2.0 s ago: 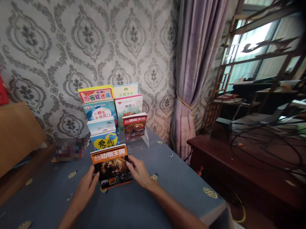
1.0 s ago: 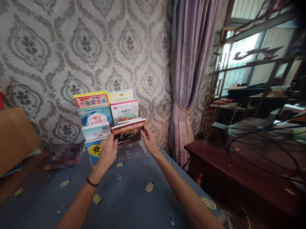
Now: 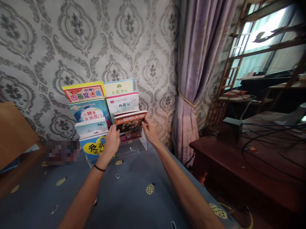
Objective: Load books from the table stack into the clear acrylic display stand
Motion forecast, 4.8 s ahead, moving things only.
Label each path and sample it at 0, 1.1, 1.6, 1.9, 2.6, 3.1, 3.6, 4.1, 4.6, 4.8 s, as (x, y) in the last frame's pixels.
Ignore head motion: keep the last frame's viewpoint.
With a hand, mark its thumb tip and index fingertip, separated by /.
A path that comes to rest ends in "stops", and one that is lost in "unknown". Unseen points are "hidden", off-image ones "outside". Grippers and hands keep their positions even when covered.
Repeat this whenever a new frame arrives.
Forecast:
left hand: (118, 130)/(120, 131) (120, 136)/(120, 132) (121, 135)/(119, 130) (121, 135)/(119, 131) (122, 136)/(116, 127) (122, 136)/(116, 127) (123, 136)/(113, 123) (124, 137)/(114, 123) (121, 144)/(114, 130) (120, 166)/(121, 151)
right hand: (142, 122)/(139, 118) (140, 127)/(138, 122) stops

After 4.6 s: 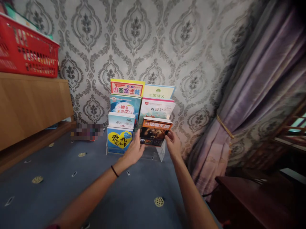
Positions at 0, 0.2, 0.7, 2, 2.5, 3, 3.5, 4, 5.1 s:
red book with Great Wall cover: (87, 130) (87, 130) (87, 130) (86, 131) (81, 141) (83, 156) (88, 167) (93, 205) (95, 205)
left hand: (143, 145)/(140, 129) (136, 165)/(141, 152) (126, 176)/(134, 174) (86, 139)/(91, 135) (88, 146)/(92, 141) (85, 146)/(82, 142) (84, 156)/(84, 151) (103, 174)/(108, 170) (89, 164)/(94, 165)
right hand: (165, 135)/(166, 129) (165, 136)/(167, 130) (147, 164)/(144, 164) (140, 170)/(135, 170) (140, 170)/(135, 171) (140, 171)/(134, 170) (139, 171)/(134, 171) (132, 173)/(127, 173) (81, 187)/(79, 177)

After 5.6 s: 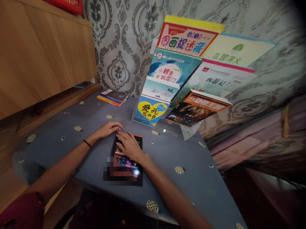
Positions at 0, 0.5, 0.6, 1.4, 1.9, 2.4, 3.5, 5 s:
left hand: (119, 128)/(122, 129) (121, 130)/(122, 130) (121, 130)/(123, 130) (122, 133)/(123, 131) (131, 139)/(135, 136) (140, 154)/(147, 146) (139, 195)/(151, 181) (110, 154)/(117, 143)
right hand: (116, 143)/(114, 135) (121, 145)/(119, 137) (122, 145)/(119, 137) (140, 142)/(135, 138) (146, 139)/(141, 135) (146, 139)/(141, 134) (145, 139)/(140, 134) (145, 140)/(139, 136)

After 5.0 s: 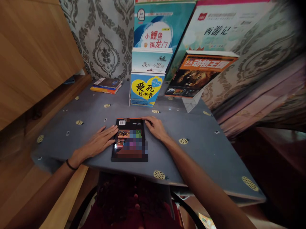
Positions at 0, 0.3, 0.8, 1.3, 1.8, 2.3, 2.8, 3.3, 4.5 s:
red book with Great Wall cover: (130, 139) (130, 139) (130, 139) (131, 138) (131, 138) (131, 139) (135, 138) (132, 126) (132, 131)
left hand: (113, 140)/(119, 129) (111, 146)/(118, 135) (104, 167)/(115, 157) (122, 174)/(134, 163) (132, 155)/(134, 140) (119, 139)/(113, 128) (130, 132)/(125, 124) (123, 138)/(136, 130) (113, 118)/(120, 115)
right hand: (146, 121)/(139, 119) (146, 122)/(139, 119) (145, 122)/(139, 119) (145, 122)/(139, 119) (144, 122)/(138, 119) (138, 127)/(136, 120) (140, 122)/(141, 112) (163, 105)/(151, 107) (111, 154)/(105, 143)

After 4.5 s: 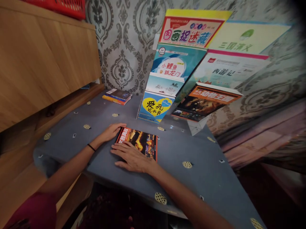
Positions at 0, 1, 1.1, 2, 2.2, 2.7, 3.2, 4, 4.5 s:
left hand: (121, 127)/(126, 126) (123, 125)/(126, 123) (123, 126)/(125, 123) (127, 132)/(129, 128) (143, 162)/(152, 156) (156, 159)/(161, 155) (155, 171)/(162, 164) (135, 153)/(136, 134) (142, 185)/(146, 159)
right hand: (114, 165)/(109, 152) (116, 141)/(117, 132) (116, 141)/(118, 131) (159, 139)/(153, 134) (160, 139)/(153, 134) (162, 138)/(155, 132) (163, 137)/(155, 132) (156, 142)/(152, 135) (153, 143)/(150, 136)

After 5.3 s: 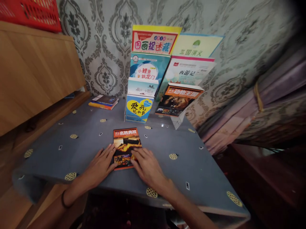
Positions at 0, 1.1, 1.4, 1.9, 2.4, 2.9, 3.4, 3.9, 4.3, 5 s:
red book with Great Wall cover: (127, 148) (127, 148) (128, 148) (139, 128) (138, 131) (138, 131) (151, 127) (179, 106) (186, 94) (183, 96)
left hand: (117, 163)/(118, 146) (116, 143)/(116, 136) (121, 139)/(123, 138) (124, 125)/(124, 118) (122, 131)/(124, 127) (125, 133)/(126, 134) (137, 126)/(138, 123) (161, 106)/(162, 107) (168, 96)/(169, 96) (169, 95)/(170, 95)
right hand: (131, 159)/(129, 153) (133, 148)/(135, 138) (135, 147)/(136, 136) (156, 129)/(153, 123) (152, 138)/(149, 135) (152, 139)/(149, 135) (162, 134)/(160, 130) (192, 113)/(191, 108) (198, 98)/(197, 92) (194, 100)/(193, 94)

